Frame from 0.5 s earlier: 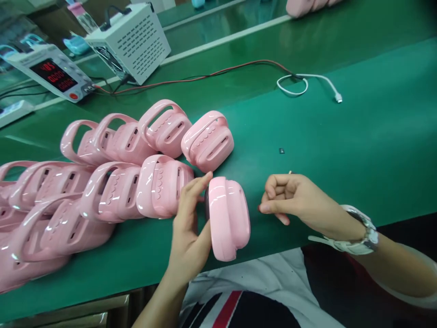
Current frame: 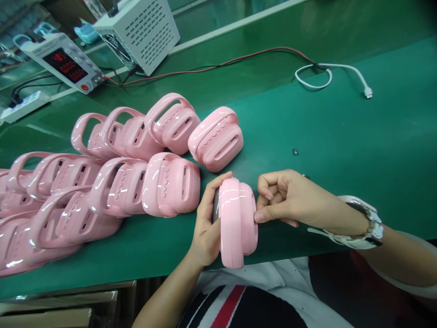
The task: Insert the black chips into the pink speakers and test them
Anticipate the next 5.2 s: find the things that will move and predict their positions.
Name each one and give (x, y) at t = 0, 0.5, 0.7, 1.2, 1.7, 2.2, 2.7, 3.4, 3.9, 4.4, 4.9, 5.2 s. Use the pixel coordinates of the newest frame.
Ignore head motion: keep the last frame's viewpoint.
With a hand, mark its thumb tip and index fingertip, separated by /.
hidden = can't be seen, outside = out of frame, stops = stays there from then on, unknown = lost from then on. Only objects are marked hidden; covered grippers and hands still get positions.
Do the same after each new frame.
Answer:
pink speaker: (216, 139) (216, 139) (216, 139) (216, 139) (216, 139) (216, 139) (216, 139) (247, 139) (249, 142) (254, 149) stops
small black chip: hidden hidden hidden hidden hidden hidden hidden (253, 109) (273, 141) (278, 144) (278, 142) hidden
left hand: (233, 208)/(229, 177) (226, 205)/(228, 178) (231, 206)/(230, 179) (240, 211)/(234, 180) (233, 209)/(210, 163) (230, 215)/(190, 161) (230, 214)/(194, 157) (226, 212)/(208, 158) (249, 111)/(253, 105) (255, 125)/(262, 115) (258, 124)/(264, 115) (254, 125)/(260, 114)
right hand: (251, 226)/(273, 202) (246, 223)/(266, 200) (255, 222)/(266, 202) (250, 225)/(268, 207) (309, 171)/(303, 168) (308, 179)/(294, 180) (307, 172)/(300, 178) (245, 104)/(253, 112) (276, 137)/(272, 138) (277, 147)/(291, 136) (277, 143)/(280, 144) (277, 144)/(286, 137)

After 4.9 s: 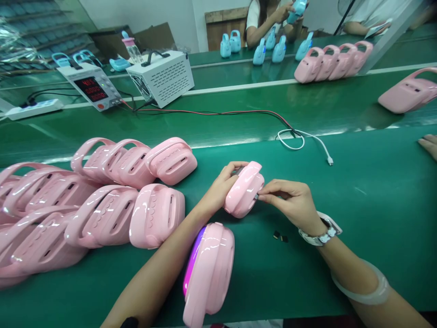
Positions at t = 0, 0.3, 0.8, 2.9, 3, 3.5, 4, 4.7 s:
pink speaker: (209, 272) (209, 272) (209, 272) (209, 272) (209, 272) (223, 292) (205, 174) (220, 167)
pink speaker: (171, 161) (171, 161) (171, 161) hidden (131, 322) outside outside (163, 306)
right hand: (256, 196)/(259, 198) (255, 198)/(264, 191) (255, 195)/(263, 192) (254, 203)/(251, 206) stops

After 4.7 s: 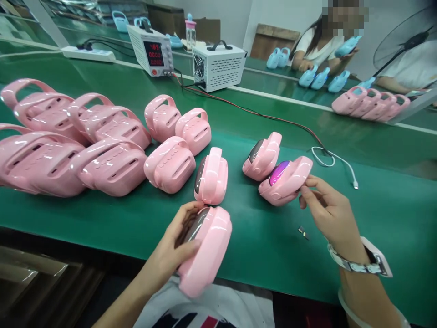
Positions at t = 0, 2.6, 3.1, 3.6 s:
pink speaker: (206, 249) hidden hidden (252, 249)
right hand: (299, 188)/(295, 191) (270, 249)/(281, 244) (273, 253)/(291, 248) (270, 251)/(293, 245)

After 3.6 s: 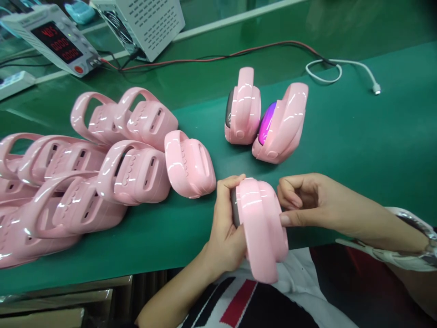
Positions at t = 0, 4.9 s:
left hand: (263, 217)/(245, 184) (63, 178)/(69, 160)

